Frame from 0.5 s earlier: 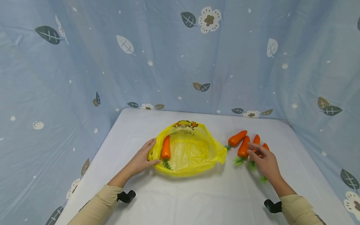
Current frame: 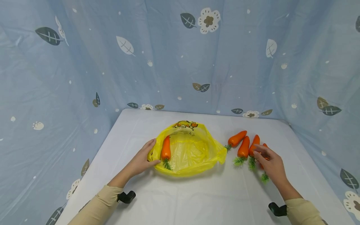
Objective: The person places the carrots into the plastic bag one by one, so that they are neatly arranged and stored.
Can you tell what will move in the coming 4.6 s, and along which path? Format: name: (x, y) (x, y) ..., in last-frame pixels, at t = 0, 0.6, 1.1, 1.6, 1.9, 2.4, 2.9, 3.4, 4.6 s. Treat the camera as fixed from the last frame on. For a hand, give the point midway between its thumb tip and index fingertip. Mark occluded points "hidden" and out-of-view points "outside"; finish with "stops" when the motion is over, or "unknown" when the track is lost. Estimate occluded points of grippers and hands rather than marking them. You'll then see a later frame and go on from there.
right hand: (255, 151) (261, 151) (265, 154) (266, 157) (265, 160) (265, 161) (266, 160) (268, 160) (267, 156)

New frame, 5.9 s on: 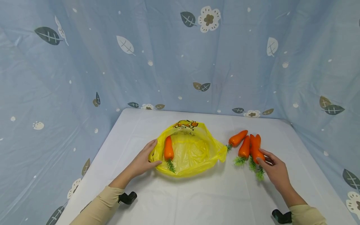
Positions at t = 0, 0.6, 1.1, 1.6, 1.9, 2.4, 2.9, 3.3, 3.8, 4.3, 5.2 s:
orange toy carrot with green leaves: (256, 151) (251, 152) (248, 152) (245, 153) (243, 152) (239, 151) (237, 151) (234, 151) (231, 149) (226, 146) (214, 144)
right hand: (259, 155) (254, 155) (251, 156) (248, 156) (246, 156) (243, 157) (240, 157) (238, 157) (235, 154) (230, 152) (218, 149)

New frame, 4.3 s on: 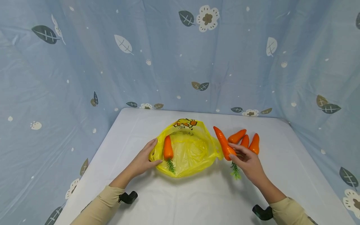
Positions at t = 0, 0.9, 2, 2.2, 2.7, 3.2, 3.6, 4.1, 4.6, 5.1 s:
orange toy carrot with green leaves: (225, 146) (213, 144) (201, 143) (199, 143) (193, 143) (190, 141) (187, 141) (185, 139) (183, 139) (180, 141)
right hand: (229, 151) (217, 149) (202, 147) (200, 147) (193, 146) (190, 142) (186, 141) (184, 140) (182, 139) (179, 141)

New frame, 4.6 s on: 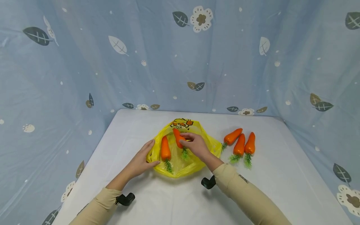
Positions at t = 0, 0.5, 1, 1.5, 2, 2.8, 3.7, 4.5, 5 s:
orange toy carrot with green leaves: (179, 139) (176, 141) (175, 146) (171, 149) stops
right hand: (178, 139) (175, 141) (172, 147) (170, 151) (170, 152) (175, 148) (184, 145) (197, 138) (206, 136)

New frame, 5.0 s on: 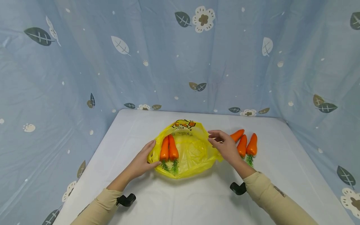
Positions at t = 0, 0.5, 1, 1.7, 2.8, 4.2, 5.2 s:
right hand: (208, 137) (215, 139) (221, 140) (228, 143) (244, 144) (250, 147) (255, 156)

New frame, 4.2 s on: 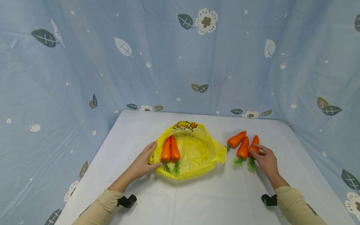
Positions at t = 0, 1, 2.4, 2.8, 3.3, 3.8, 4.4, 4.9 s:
orange toy carrot with green leaves: (254, 148) (258, 154) (259, 155) (258, 153) (254, 152) (248, 151) (242, 149) (239, 148)
right hand: (252, 149) (258, 158) (259, 157) (259, 156) (255, 155) (249, 154) (243, 154) (240, 154)

